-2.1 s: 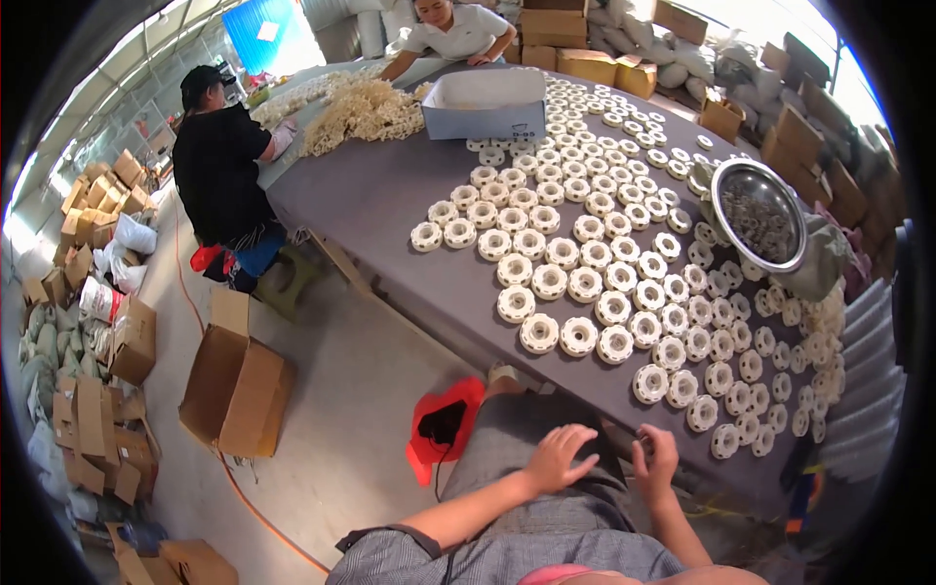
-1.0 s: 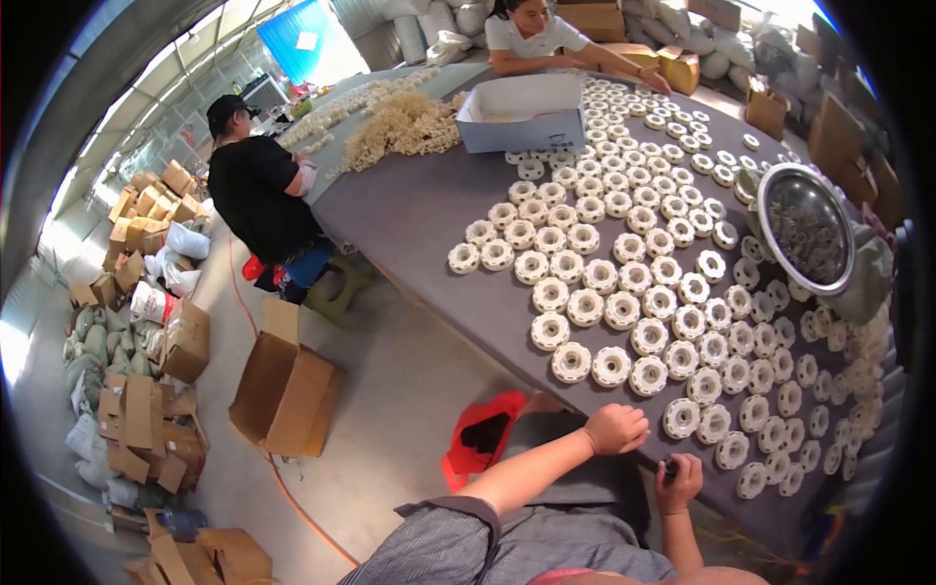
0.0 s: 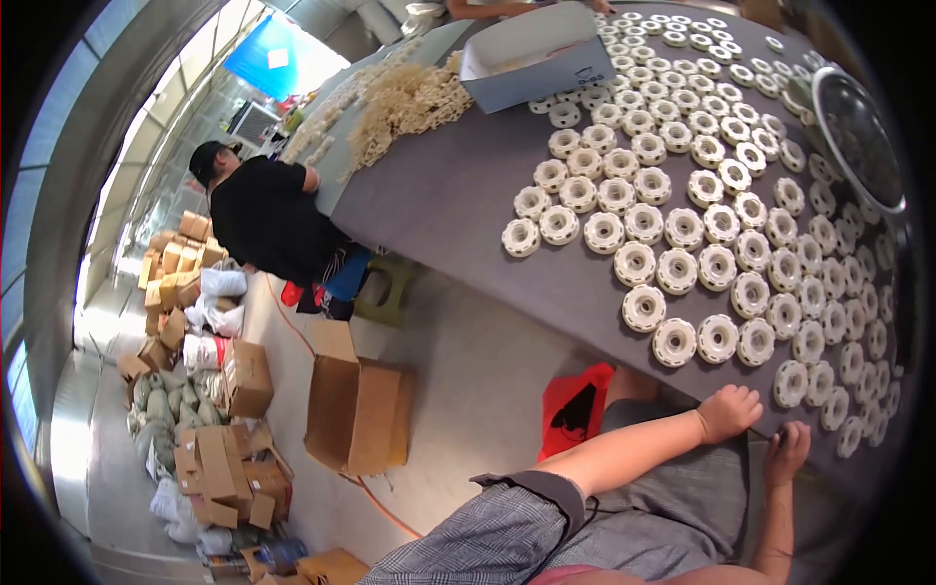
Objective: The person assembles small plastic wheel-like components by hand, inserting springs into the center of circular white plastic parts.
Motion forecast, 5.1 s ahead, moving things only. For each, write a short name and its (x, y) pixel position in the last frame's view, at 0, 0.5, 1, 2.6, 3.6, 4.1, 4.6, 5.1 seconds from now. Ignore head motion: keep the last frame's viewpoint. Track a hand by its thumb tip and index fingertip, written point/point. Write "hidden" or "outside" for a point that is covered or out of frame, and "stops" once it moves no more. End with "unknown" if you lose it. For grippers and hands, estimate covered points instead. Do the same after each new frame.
left hand: (747, 416)/(745, 413) (740, 420)/(743, 411) (735, 426)/(742, 409) (724, 420)/(721, 404) (720, 420)/(714, 407) stops
right hand: (778, 434)/(789, 423) (773, 434)/(784, 422) (774, 433)/(785, 421) (812, 435)/(826, 429) unknown

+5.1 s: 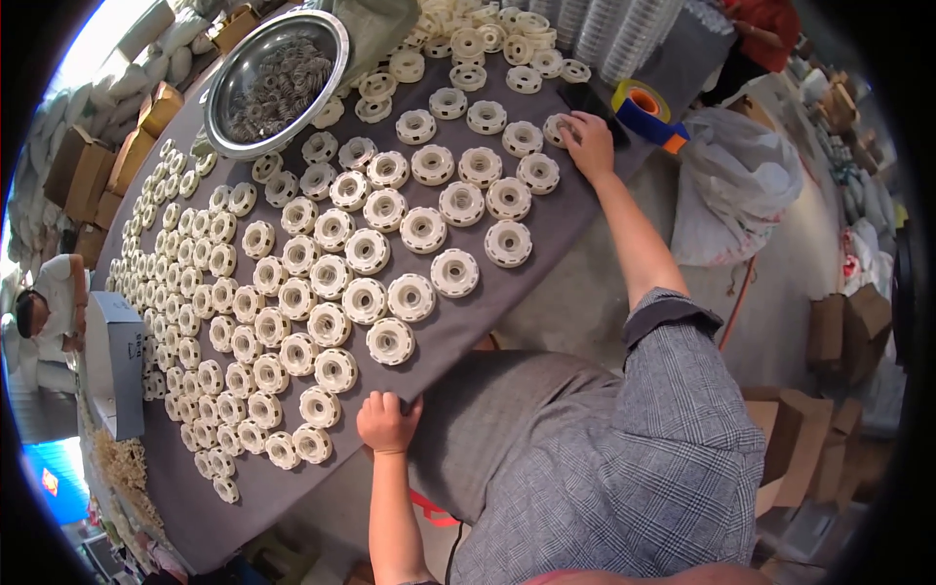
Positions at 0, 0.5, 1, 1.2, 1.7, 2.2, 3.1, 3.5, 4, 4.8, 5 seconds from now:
white plastic wheel: (312, 443) (312, 443) (312, 443) (312, 443) (312, 443) (312, 443) (312, 443) (312, 443) (312, 443) (296, 434) (291, 435)
white plastic wheel: (320, 407) (320, 407) (320, 407) (320, 407) (320, 407) (320, 407) (320, 407) (320, 407) (320, 407) (292, 397) (284, 395)
left hand: (416, 396)/(394, 407) (418, 396)/(396, 406) (430, 390)/(407, 390) (434, 382)/(410, 379) (429, 366)/(410, 374) (423, 362)/(412, 373) (426, 361)/(416, 371) (403, 390)/(390, 394) (340, 437)/(278, 466) (309, 453)/(247, 477) (301, 458)/(239, 482)
right hand: (565, 129)/(565, 118) (569, 121)/(566, 118) (503, 243)/(486, 217) (450, 356)/(421, 341) (428, 333)/(412, 305) (429, 342)/(413, 307) (433, 337)/(417, 302) (425, 350)/(405, 317) (371, 452)/(332, 422) (319, 445)/(285, 411) (313, 448)/(278, 409)

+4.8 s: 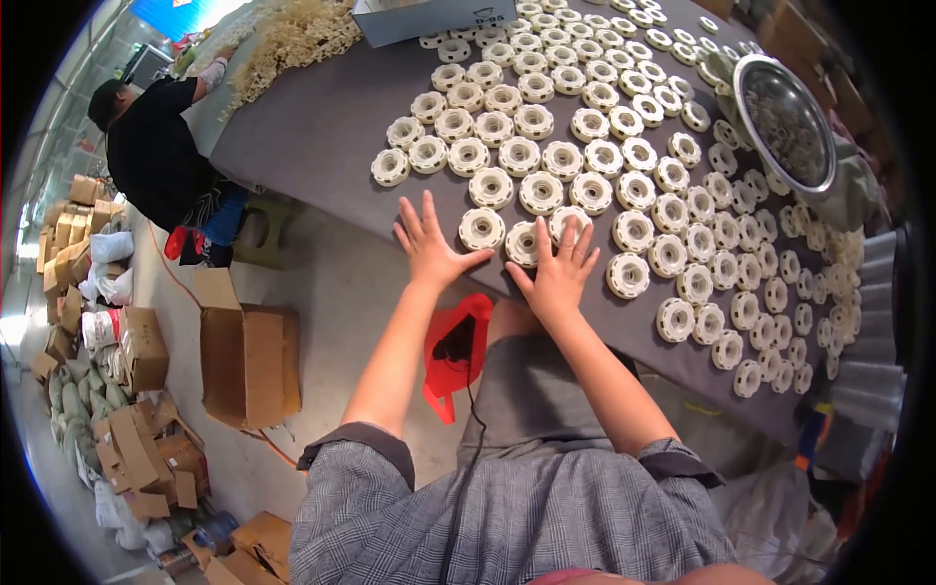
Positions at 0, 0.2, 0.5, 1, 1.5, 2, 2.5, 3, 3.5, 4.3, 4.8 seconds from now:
white plastic wheel: (481, 230) (478, 222) (461, 203) (435, 176) (409, 152) (400, 146) (408, 149) stops
white plastic wheel: (526, 243) (520, 236) (510, 214) (487, 172) (466, 151) stops
white plastic wheel: (569, 228) (566, 218) (557, 193) (529, 147) (509, 124) stops
white plastic wheel: (627, 275) (627, 275) (627, 275) (627, 275) (627, 275) (627, 275) (627, 275) (623, 276) (615, 259) (528, 213) (498, 200)
white plastic wheel: (674, 319) (674, 319) (674, 319) (674, 319) (674, 319) (674, 319) (674, 319) (623, 324) (619, 307) (563, 241) (539, 215)
white plastic wheel: (708, 323) (708, 323) (708, 323) (708, 323) (708, 323) (708, 323) (708, 323) (663, 319) (663, 297) (607, 243) (582, 222)
white plastic wheel: (727, 350) (727, 350) (727, 350) (727, 350) (727, 350) (727, 350) (727, 350) (695, 299) (693, 277) (643, 224) (618, 200)
left hand: (492, 257)/(424, 192) (475, 248)/(405, 182) unknown
right hand: (511, 266)/(540, 221) (501, 261)/(535, 211) (492, 235)/(524, 186) (473, 196)/(498, 146) (450, 175)/(481, 122) (624, 352)/(681, 306) (666, 364)/(724, 338) (631, 331)/(686, 289) (632, 316)/(685, 269) (577, 260)/(611, 204) (553, 239)/(586, 179)

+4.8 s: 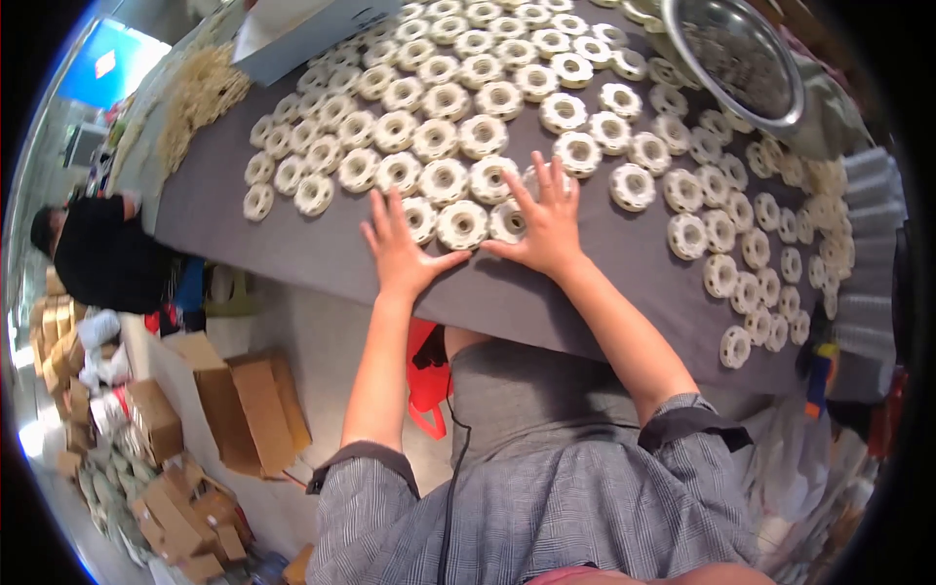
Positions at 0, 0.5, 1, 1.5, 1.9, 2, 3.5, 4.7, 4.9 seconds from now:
white plastic wheel: (548, 184) (543, 187) (543, 187) (543, 187) (543, 187) (543, 187) (543, 187) (524, 160) (521, 160)
small metal spring: hidden hidden hidden (738, 82) (609, 94) (570, 110) hidden hidden hidden
left hand: (466, 256)/(389, 190) (428, 244)/(370, 199) (409, 239)/(364, 207) (416, 240)/(367, 209) (429, 232)/(377, 202) (438, 226)/(384, 197) (446, 228)/(392, 199) (449, 225)/(378, 194) (454, 241)/(376, 196)
right hand: (485, 246)/(504, 172) (734, 237)/(768, 221) (735, 96)/(736, 84) (734, 75)/(727, 68) (615, 90)/(606, 83) (565, 107)/(564, 110) (481, 142)/(484, 107) (459, 239)/(496, 171) (458, 239)/(494, 172)

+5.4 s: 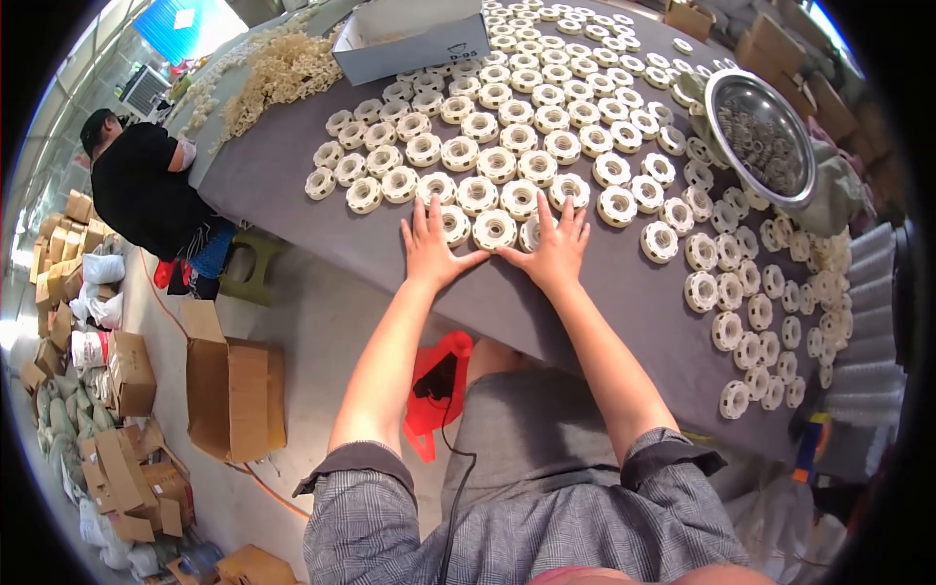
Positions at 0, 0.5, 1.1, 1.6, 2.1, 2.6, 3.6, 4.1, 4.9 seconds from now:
white plastic wheel: (794, 392) (794, 392) (794, 392) (794, 392) (794, 392) (792, 383) (765, 345) (746, 328) (733, 318)
white plastic wheel: (494, 230) (493, 209) stops
white plastic wheel: (535, 234) (534, 214) stops
white plastic wheel: (734, 399) (734, 399) (734, 399) (734, 399) (734, 399) (734, 399) (700, 376) (678, 362) (655, 349)
white plastic wheel: (727, 331) (727, 331) (727, 331) (727, 331) (727, 331) (727, 331) (692, 323) (672, 318) (645, 305)
white plastic wheel: (772, 392) (772, 392) (772, 392) (772, 392) (772, 392) (772, 392) (748, 364) (728, 351) (715, 343)
left hand: (485, 257)/(430, 196) (481, 235)/(424, 177) (455, 226)/(415, 184) (430, 223)/(394, 189) (416, 206)/(385, 174) (677, 412)/(720, 345) unknown
right hand: (501, 250)/(543, 192) (498, 227)/(543, 176) (706, 187)/(739, 160) (785, 185)/(809, 174) (795, 410)/(804, 405) (783, 374)/(795, 372) (724, 350)/(754, 338) (703, 337)/(733, 321) (682, 339)/(715, 313)

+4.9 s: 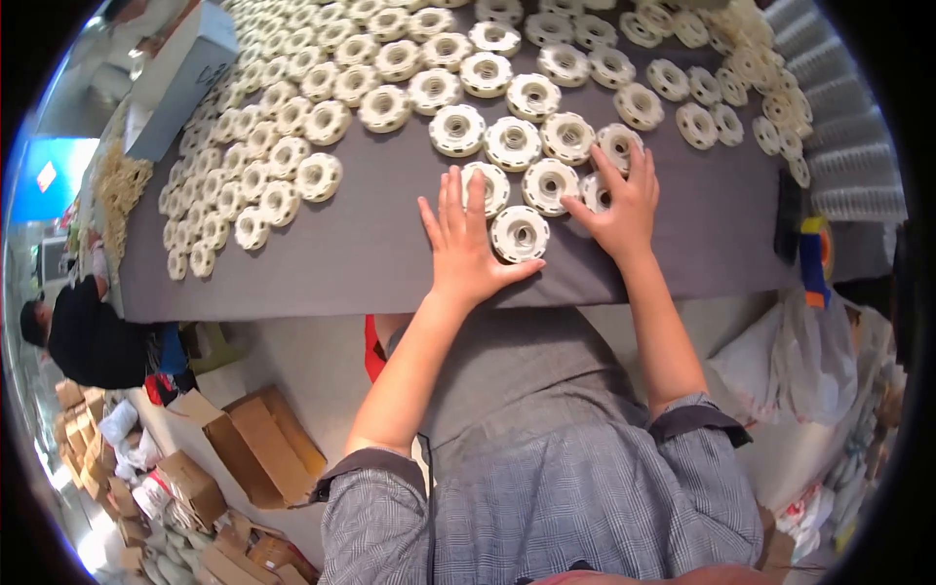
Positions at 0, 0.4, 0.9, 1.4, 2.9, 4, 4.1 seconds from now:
white plastic wheel: (617, 148) (558, 142) (471, 139) (446, 144) (372, 143) hidden hidden
white plastic wheel: (519, 234) (479, 229) (432, 223) (417, 229) (359, 214) (306, 224) (306, 224)
white plastic wheel: (483, 189) (437, 189) (386, 192) (370, 200) (312, 200) hidden hidden
white plastic wheel: (598, 192) (545, 190) (476, 189) (463, 197) (396, 185) (340, 195) (340, 195)
right hand: (565, 200)/(594, 150) (514, 200)/(534, 145) (445, 210)/(457, 141) (443, 235)/(434, 156) (375, 229)/(360, 149) (696, 108)/(722, 87) (700, 100)/(721, 79)

